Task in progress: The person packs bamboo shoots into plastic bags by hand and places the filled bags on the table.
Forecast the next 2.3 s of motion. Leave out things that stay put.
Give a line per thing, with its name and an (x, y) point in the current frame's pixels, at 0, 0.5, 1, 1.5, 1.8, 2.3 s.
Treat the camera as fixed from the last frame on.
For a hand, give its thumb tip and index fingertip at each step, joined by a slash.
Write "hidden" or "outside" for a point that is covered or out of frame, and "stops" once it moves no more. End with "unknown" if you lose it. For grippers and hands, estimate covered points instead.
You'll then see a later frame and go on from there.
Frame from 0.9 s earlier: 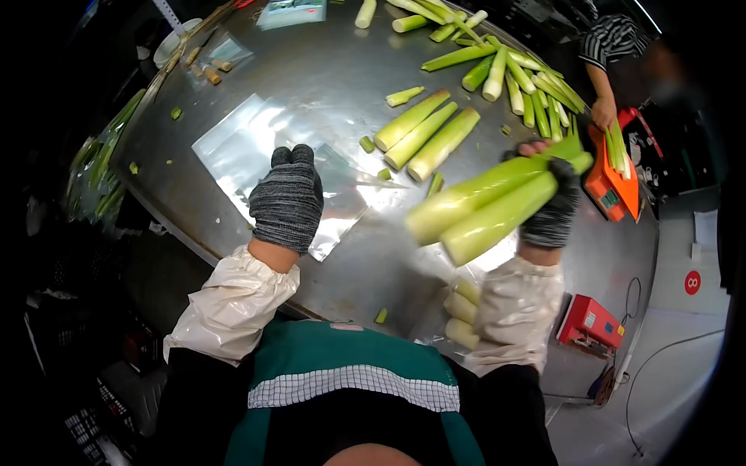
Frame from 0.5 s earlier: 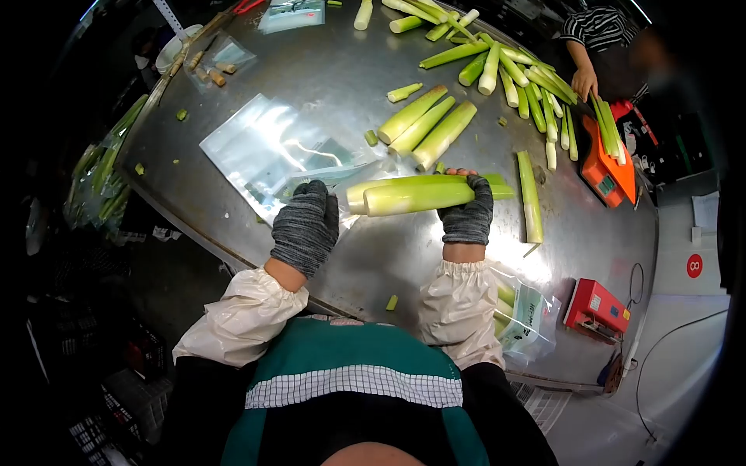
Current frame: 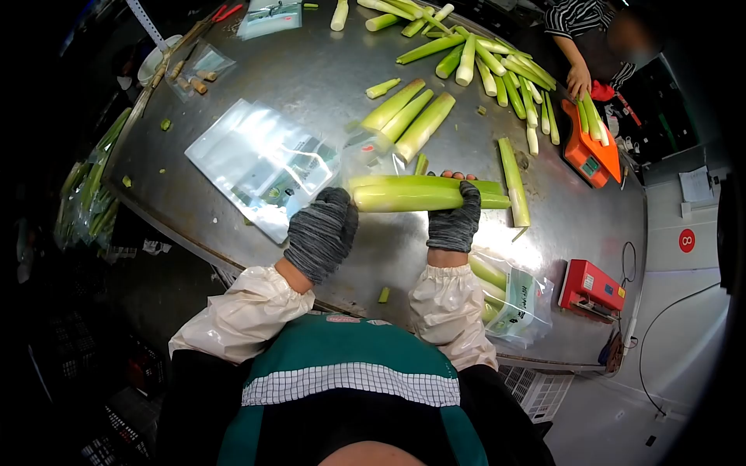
bunch of peeled green bamboo shoots: (424, 195) (427, 202) (396, 209) (365, 214) (364, 193) (349, 178)
clear plastic bag with green label: (359, 169) (350, 181) (309, 163) (295, 187) (292, 164) (310, 132)
left hand: (353, 207)/(344, 204) (356, 222)/(351, 220) (340, 178)/(336, 173) (311, 217)/(295, 195) (300, 196)/(295, 183) (293, 157)/(291, 150)
right hand: (461, 184)/(469, 179) (458, 193)/(464, 181) (419, 221)/(426, 196) (383, 219)/(387, 199) (395, 206)/(404, 179) (349, 193)/(338, 175)

